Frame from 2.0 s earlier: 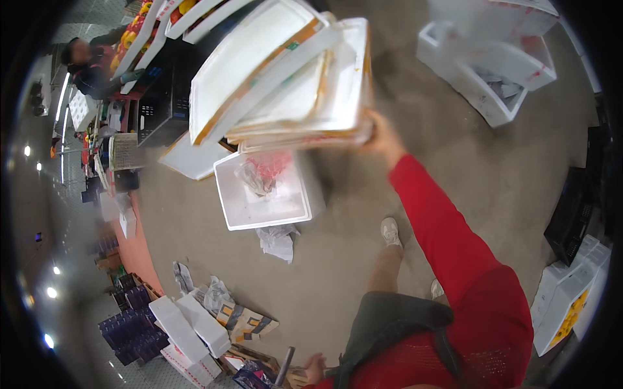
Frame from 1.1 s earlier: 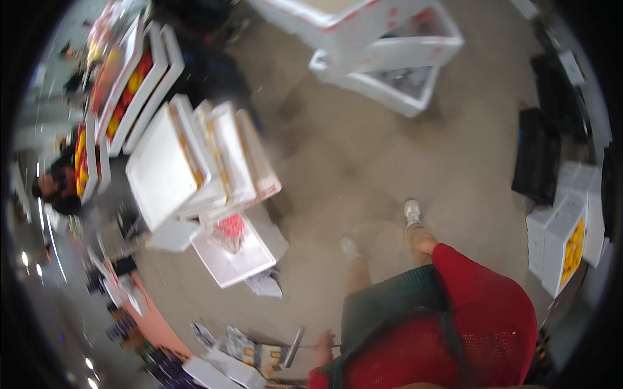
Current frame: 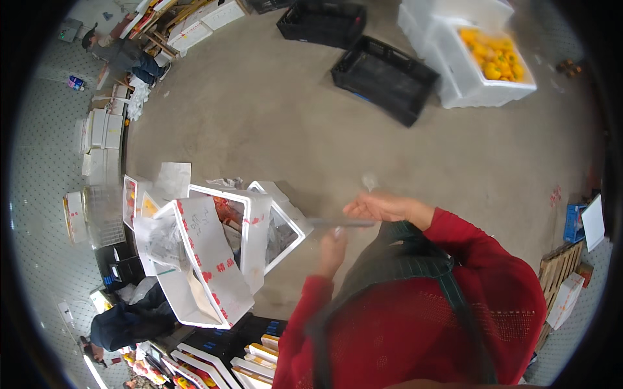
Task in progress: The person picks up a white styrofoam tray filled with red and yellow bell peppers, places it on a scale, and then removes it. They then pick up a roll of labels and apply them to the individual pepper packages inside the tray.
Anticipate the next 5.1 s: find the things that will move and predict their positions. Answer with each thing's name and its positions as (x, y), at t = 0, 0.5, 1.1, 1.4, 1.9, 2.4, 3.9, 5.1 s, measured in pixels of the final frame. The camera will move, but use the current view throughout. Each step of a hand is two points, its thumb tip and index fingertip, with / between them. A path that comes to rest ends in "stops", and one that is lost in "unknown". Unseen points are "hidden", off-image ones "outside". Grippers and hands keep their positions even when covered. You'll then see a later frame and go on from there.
long metal hook with handle: (339, 225) (383, 50) (325, 3) (292, 23) (244, 21) (171, 61) (103, 134) (106, 100)
black plastic crate: (386, 80) (386, 80) (304, 23) (285, 24) (242, 28) (170, 63) (109, 136) (156, 139)
left hand: (341, 234)/(343, 232) (364, 89)/(360, 72) (220, 117)/(220, 118) (201, 110)/(203, 112) (175, 142)/(177, 145) (156, 149)/(159, 151) (123, 170)/(126, 171) (115, 140)/(118, 142)
right hand: (360, 196)/(347, 210) (373, 61)/(372, 67) (318, 7)/(321, 14) (295, 17)/(296, 18) (245, 18)/(247, 18) (171, 55)/(172, 54) (103, 132)/(103, 132) (107, 96)/(108, 95)

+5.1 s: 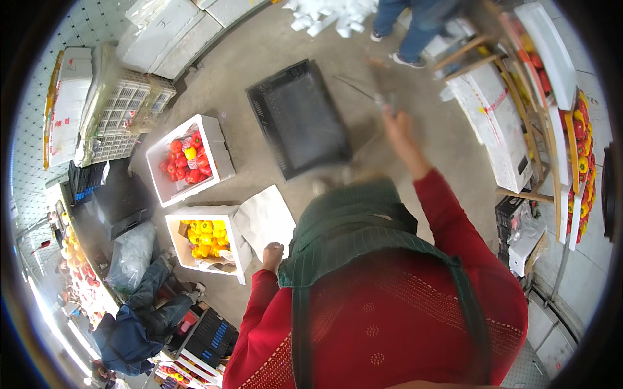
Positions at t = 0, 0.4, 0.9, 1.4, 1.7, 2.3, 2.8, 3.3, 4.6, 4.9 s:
long metal hook with handle: (365, 93) (346, 74) (336, 49) (335, 32) (285, 4) outside outside outside hidden hidden
left hand: (281, 247)/(279, 245) (326, 230)/(321, 226) (336, 198)/(331, 197) (309, 35)/(313, 42) outside outside outside outside outside outside
right hand: (385, 112)/(387, 113) (357, 64)/(359, 67) (341, 26)/(339, 27) outside outside outside outside outside outside outside

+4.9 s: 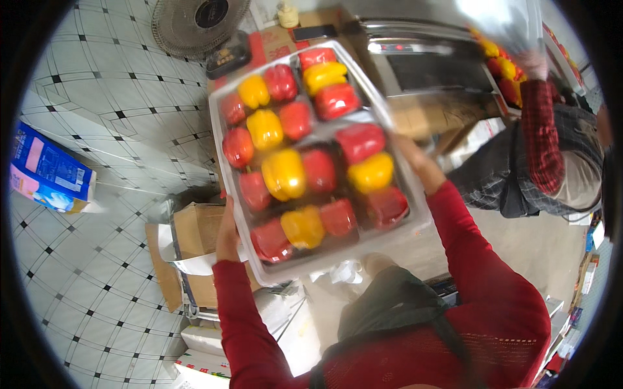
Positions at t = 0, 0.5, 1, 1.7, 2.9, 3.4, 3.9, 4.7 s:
white foam tray of bell peppers: (311, 158) (335, 254) (373, 302) (454, 323) (434, 310) (436, 310) (463, 306) (463, 306)
left hand: (226, 197)/(242, 197) (246, 277)/(260, 267) (309, 323)/(318, 314) (455, 317)/(449, 313) (432, 282)/(423, 285) (424, 287)/(421, 294) (409, 294)/(404, 289) (316, 375)/(309, 369)
right hand: (389, 132)/(382, 137) (414, 248)/(405, 242) (428, 311)/(421, 306) (456, 352)/(451, 350) (426, 352)/(414, 347) (426, 336)/(421, 330) (440, 329)/(430, 325) (416, 327)/(413, 328)

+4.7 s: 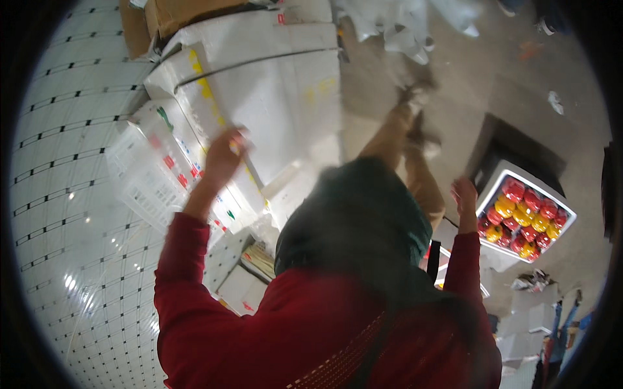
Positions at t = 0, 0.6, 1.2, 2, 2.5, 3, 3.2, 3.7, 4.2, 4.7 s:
long white label backing strip: outside outside outside (254, 1) (440, 180) (467, 195) (487, 194) (502, 181) (508, 149) (515, 148)
green and white label: hidden hidden hidden hidden hidden hidden hidden (527, 270) (540, 288) (557, 242)
left hand: (244, 150)/(241, 136) (366, 205)/(354, 186) (348, 181)/(340, 166) (207, 174)/(169, 146) (442, 281)/(467, 273) (501, 282)/(514, 275) (513, 282)/(521, 276) (522, 260)/(524, 255) (544, 222)/(549, 214) (533, 203)/(538, 196)
right hand: (463, 179)/(459, 178) (457, 161)/(455, 164) (190, 12)/(185, 2) (186, 98)/(178, 82) (446, 300)/(459, 288) (492, 310)/(491, 306) (511, 300)/(507, 300) (526, 285)/(529, 287) (535, 292)/(535, 293) (552, 246)/(551, 247)

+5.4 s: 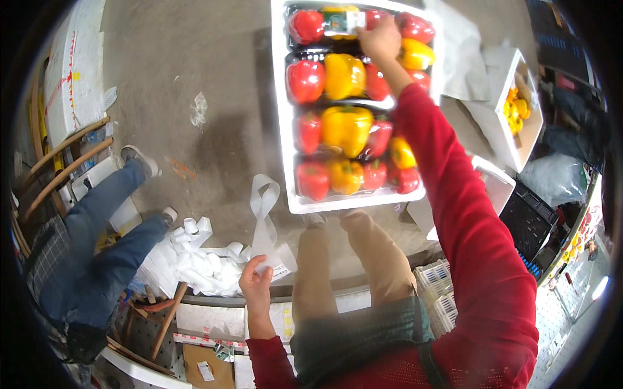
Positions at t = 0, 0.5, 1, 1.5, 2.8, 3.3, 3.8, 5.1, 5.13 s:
long white label backing strip: (266, 229) (272, 218) (273, 216) (260, 227) (271, 221) (268, 219) (251, 232) (283, 244) (285, 251)
green and white label: (343, 22) hidden hidden hidden hidden hidden hidden (384, 43) (384, 43)
green and white label: hidden (277, 261) (279, 263) (320, 172) (364, 91) stops
green and white label: hidden hidden hidden hidden (278, 271) (282, 277) (344, 170) (361, 193) (361, 193)
left hand: (271, 270)/(265, 260) (269, 265)/(256, 248) (278, 268)/(275, 259) (245, 264)/(234, 258) (273, 274)/(263, 260) (279, 274)/(276, 265) (253, 275)/(241, 269) (279, 344)/(279, 341) (280, 350)/(280, 347)
right hand: (362, 26)/(374, 21) (293, 208)/(290, 197) (284, 268)/(287, 261) (341, 181)/(342, 180) (293, 276)/(296, 271) (287, 275)/(284, 269) (360, 178)/(364, 178) (323, 231)/(327, 218) (327, 241)/(331, 230)

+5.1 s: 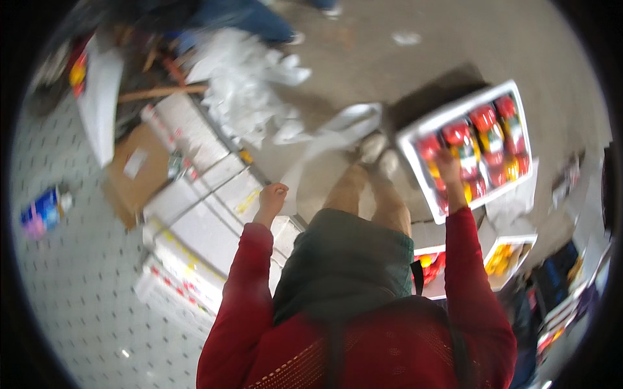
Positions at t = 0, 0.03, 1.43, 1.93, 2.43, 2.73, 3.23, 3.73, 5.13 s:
long white label backing strip: (326, 138) (322, 144) (286, 154) (286, 154) (286, 154) (286, 154) hidden hidden hidden
strip of green and white labels: hidden hidden (135, 218) (121, 251) (103, 343) (106, 352) (142, 329) (160, 295) (153, 289)
left hand: (284, 192)/(286, 188) (276, 198)/(277, 195) (152, 237)/(153, 236) (124, 263)/(123, 260) (95, 351)/(89, 336) (98, 360)/(90, 346) (129, 349)/(118, 334) (185, 297)/(189, 296) (153, 285)/(152, 282)
right hand: (436, 147)/(438, 146) (429, 154)/(432, 153) (231, 185)/(236, 179) (242, 182)/(250, 177) (144, 308)/(141, 301) (129, 364)/(122, 352) (132, 312)/(142, 307) (123, 308)/(116, 286) (158, 302)/(156, 291)

